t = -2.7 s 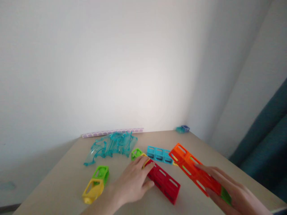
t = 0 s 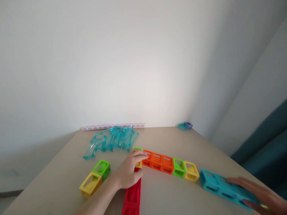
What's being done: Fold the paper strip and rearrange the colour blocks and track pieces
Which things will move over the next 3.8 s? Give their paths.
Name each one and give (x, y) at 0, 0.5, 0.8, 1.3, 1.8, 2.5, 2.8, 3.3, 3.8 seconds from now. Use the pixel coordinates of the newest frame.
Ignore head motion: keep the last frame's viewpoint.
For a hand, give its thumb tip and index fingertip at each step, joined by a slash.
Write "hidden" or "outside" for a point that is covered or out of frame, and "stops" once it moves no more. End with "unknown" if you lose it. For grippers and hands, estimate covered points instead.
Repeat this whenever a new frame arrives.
orange cube block: (147, 158) (147, 158) (147, 158) (147, 158) (146, 155) (143, 149) (143, 148) (148, 150) (148, 151)
orange cube block: (157, 161) (157, 161) (157, 161) (157, 161) (156, 156) (171, 160) (169, 169) (154, 175) (152, 176)
orange cube block: (167, 165) (167, 165) (167, 165) (167, 165) (166, 158) (180, 161) (179, 170) (165, 173) (172, 156)
blue cube block: hidden (204, 179) (184, 177) (147, 172) (145, 171) (146, 160) (146, 160) (149, 161) (148, 161)
blue cube block: hidden (219, 182) (200, 180) (159, 175) (158, 172) (157, 158) (158, 158) (162, 159) (162, 154)
blue cube block: hidden (235, 190) (211, 185) (169, 177) (168, 173) (181, 174) (183, 186) (169, 191) (174, 169)
red two-cube block: (132, 201) (131, 199) (133, 200) (128, 199) (128, 199) (143, 198) (140, 196) (140, 198) (135, 198)
green and yellow two-cube block: (186, 170) (186, 170) (186, 170) (186, 170) (187, 162) (206, 172) (204, 174) (190, 169) (182, 158)
green and yellow two-cube block: hidden outside (252, 198) (198, 182) hidden hidden hidden hidden (185, 169)
left hand: (141, 170)/(152, 158) (140, 169)/(150, 159) (140, 169)/(151, 157) (140, 173)/(150, 160) (149, 176)/(153, 163) (149, 162)/(149, 153) (147, 158)/(148, 152) (152, 173)/(152, 156) (148, 171)/(154, 159)

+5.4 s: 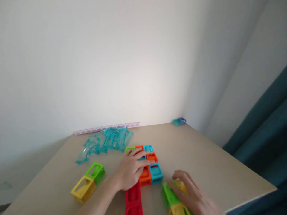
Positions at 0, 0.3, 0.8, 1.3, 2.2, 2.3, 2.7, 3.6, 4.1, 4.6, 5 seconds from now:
orange cube block: (139, 149) (139, 149) (139, 149) (140, 149) (142, 150) (143, 152) (145, 157) (148, 155) hidden hidden hidden
orange cube block: (145, 176) (145, 176) (145, 176) (145, 176) (133, 172) (129, 172) (127, 170) (125, 169) (127, 173) (131, 192) (132, 194)
orange cube block: (152, 158) (152, 158) (152, 158) (152, 158) (148, 165) (146, 168) (142, 176) (141, 183) (143, 180) (151, 185) (154, 189)
blue cube block: (142, 158) (142, 158) (142, 158) (142, 158) (138, 160) (136, 161) (136, 163) (134, 165) (138, 175) (143, 185) (140, 190)
blue cube block: (149, 149) (149, 149) (149, 149) (150, 151) (153, 155) (153, 160) (153, 169) hidden hidden hidden hidden
blue cube block: (156, 174) (156, 174) (156, 174) (156, 174) (145, 178) (138, 182) (131, 185) (129, 186) (132, 186) hidden hidden
red cube block: hidden hidden (134, 172) (132, 173) (122, 167) (120, 164) (122, 159) (123, 158) (123, 160) (120, 188) (121, 199)
red two-cube block: (134, 201) (131, 201) (132, 186) (133, 199) (109, 193) (106, 182) (113, 166) (107, 165) (107, 169) (107, 178) (116, 178)
green and yellow two-cube block: (130, 150) (129, 150) (129, 150) (131, 158) (130, 151) (132, 151) (135, 151) (137, 151) (137, 151) (131, 166) (128, 180)
green and yellow two-cube block: (88, 182) (88, 182) (84, 180) (138, 138) (159, 186) (159, 186) (159, 186) hidden hidden hidden hidden
green and yellow two-cube block: (174, 200) (146, 198) (145, 194) (145, 194) (122, 196) (113, 192) (115, 178) (113, 176) (98, 193) (83, 188) (96, 179)
green and yellow two-cube block: (183, 189) (157, 190) (161, 192) (161, 192) (139, 195) (128, 194) (117, 193) (113, 192) (88, 203) (91, 167) (106, 163)
left hand: (142, 166)/(156, 161) (144, 166)/(154, 160) (136, 161)/(142, 163) (134, 166)/(141, 159) (120, 176)/(132, 171) (120, 173)/(129, 170) (120, 164)/(124, 161) (115, 205)/(120, 160) outside/(112, 175) (76, 188)/(88, 189) (92, 188)/(99, 189)
right hand: (173, 205)/(166, 182) outside/(141, 192) (76, 195)/(84, 184) (141, 145)/(136, 135) (150, 158)/(145, 154) (145, 146)/(142, 142) (146, 149)/(141, 143) (141, 198)/(122, 169) (141, 198)/(122, 175) (146, 200)/(138, 202) (136, 181)/(128, 180)

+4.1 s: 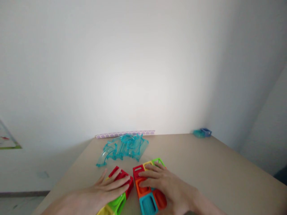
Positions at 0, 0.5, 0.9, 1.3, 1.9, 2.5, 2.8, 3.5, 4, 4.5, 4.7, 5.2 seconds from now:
orange cube block: hidden hidden hidden hidden hidden hidden hidden (162, 195) outside (153, 214) (154, 214) outside
orange cube block: (143, 188) (147, 211) (149, 214) outside outside outside outside outside outside (120, 210) (120, 210) (122, 203)
orange cube block: (160, 199) (169, 208) (175, 214) outside outside outside outside outside hidden hidden hidden outside
blue cube block: (155, 192) (160, 206) (158, 211) outside (158, 212) (157, 213) (157, 213) (155, 213) outside (136, 212) (136, 213) (138, 209)
blue cube block: (148, 204) hidden hidden hidden hidden hidden outside hidden hidden hidden hidden outside
red cube block: (139, 171) (136, 202) outside outside outside outside outside outside (122, 200) (125, 188) (125, 191) (129, 185)
red two-cube block: (123, 178) (123, 187) (131, 190) (132, 190) (132, 189) (133, 187) (134, 187) (138, 179) (144, 179) (145, 174) (145, 175) (149, 176)
green and yellow two-cube block: (153, 164) (147, 179) (144, 196) (144, 197) (143, 198) (143, 200) (144, 200) (149, 190) (145, 198) (145, 191) (144, 191) (147, 192)
green and yellow two-cube block: (115, 203) (101, 193) (113, 187) (115, 184) (118, 182) (122, 178) (122, 178) (128, 173) (140, 167) (140, 162) (139, 163) (143, 163)
green and yellow two-cube block: (105, 211) (108, 173) (122, 171) (123, 170) (125, 166) (130, 167) (130, 167) (135, 164) (149, 166) (150, 163) (150, 163) (155, 165)
left hand: outside/(128, 185) (95, 192)/(105, 195) (108, 195)/(115, 198) (119, 194)/(119, 171) (116, 188)/(126, 171) (113, 202)/(120, 172) (122, 200)/(130, 173) outside/(144, 184) (127, 214)/(137, 185) (133, 187)/(137, 157) (133, 181)/(132, 151) (129, 177)/(131, 156)
right hand: outside/(138, 189) outside (153, 200)/(144, 196) (151, 206)/(133, 179) (139, 201)/(126, 181) (139, 197)/(128, 177) (139, 197)/(129, 176) (152, 161)/(149, 161) (146, 165)/(144, 164) (150, 160)/(152, 165) (150, 159)/(152, 164) (157, 161)/(158, 164)

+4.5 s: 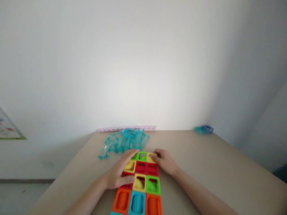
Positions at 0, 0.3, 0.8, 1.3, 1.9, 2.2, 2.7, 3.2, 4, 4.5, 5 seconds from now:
orange cube block: (154, 205) (154, 205) (156, 207) (155, 209) (152, 203) (136, 176) (136, 174) (137, 172) (135, 159) (118, 145) (120, 147)
orange cube block: (122, 201) (122, 201) (125, 194) (129, 195) hidden hidden hidden (111, 175) stops
orange cube block: hidden hidden outside (130, 213) (126, 207) (124, 205) (122, 199) (121, 192) stops
blue cube block: (138, 203) (138, 204) (139, 200) (138, 202) (136, 199) (123, 180) (124, 177) (124, 174) stops
blue cube block: hidden hidden hidden hidden outside (137, 200) (137, 198) (136, 195) stops
blue cube block: hidden hidden (116, 214) hidden hidden hidden hidden (104, 194) stops
red cube block: (127, 180) (127, 183) (131, 178) (131, 176) (129, 176) (113, 168) (116, 165) (118, 162) (115, 162) (112, 162) (123, 161)
red two-cube block: (147, 168) (143, 170) (143, 174) (140, 177) (155, 176) (166, 200) (158, 200) (138, 185) stops
green and yellow two-cube block: (147, 184) (146, 184) (148, 186) (147, 190) (156, 189) (157, 189) (147, 186) (147, 195) stops
green and yellow two-cube block: hidden hidden hidden hidden hidden outside outside (107, 209) stops
green and yellow two-cube block: (142, 157) (141, 158) (144, 158) (153, 161) (167, 164) (172, 166) (164, 167) (151, 169) stops
green and yellow two-cube block: (152, 158) (152, 158) (156, 160) (154, 160) (152, 159) (162, 162) (153, 161) (155, 161) stops
left hand: (135, 180)/(139, 152) (135, 174)/(134, 146) (130, 170)/(133, 151) unknown
right hand: (151, 155)/(153, 160) (151, 154)/(153, 159) (158, 156)/(160, 159) (146, 179)/(137, 165) (153, 166)/(155, 162) (160, 166)/(163, 165) (155, 163)/(157, 165) (137, 181)/(139, 177) (134, 166)/(136, 167) (124, 184)/(115, 165) (118, 189)/(123, 163)

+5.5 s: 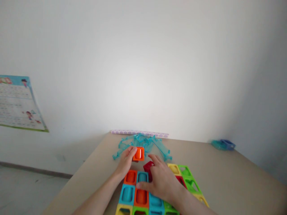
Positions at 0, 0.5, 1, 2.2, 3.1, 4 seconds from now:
orange cube block: (139, 154) (138, 153) (138, 153) (134, 150) (134, 152) (125, 152)
orange cube block: (130, 177) (130, 177) (130, 177) (130, 177) (135, 173) (130, 170)
blue cube block: (143, 178) (143, 178) (143, 178) hidden (144, 171) (141, 173)
red cube block: (149, 168) (150, 171) (151, 174) hidden hidden hidden
left hand: (136, 147)/(137, 155) (136, 146)/(137, 154) (136, 146)/(137, 154) (129, 144)/(134, 151) (131, 147)/(134, 152) (118, 145)/(126, 154)
right hand: (137, 186)/(147, 172) (149, 172)/(149, 171) (151, 192)/(147, 164) (131, 180)/(133, 177) (141, 172)/(138, 168) (143, 176)/(138, 166)

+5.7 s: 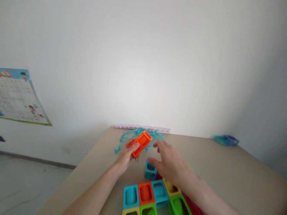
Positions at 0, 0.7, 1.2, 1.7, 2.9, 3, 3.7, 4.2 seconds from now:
orange cube block: (135, 148) (140, 152) (140, 153) (138, 149) (134, 150) (134, 151) (133, 145) (162, 145)
orange cube block: (145, 140) (149, 145) (150, 147) (147, 141) (145, 143) (146, 146) (144, 146) (173, 145)
orange cube block: (146, 193) (143, 188) (141, 185) (142, 172) (163, 134) (157, 141) (158, 147) (184, 146)
blue cube block: (131, 196) (131, 196) (128, 188) (133, 186) (137, 174) stops
left hand: (139, 143)/(142, 144) (143, 145)/(147, 152) (145, 149)/(146, 151) (141, 146)/(143, 148) (138, 149)/(140, 145) (139, 150)/(140, 146) (141, 152)/(138, 142) (140, 149)/(141, 139)
right hand: (149, 160)/(151, 148) (143, 205)/(144, 187) (139, 196)/(148, 186) (140, 171)/(148, 169) (165, 137)/(165, 140) (157, 140)/(160, 143) (153, 153)/(155, 140) (183, 152)/(175, 142)

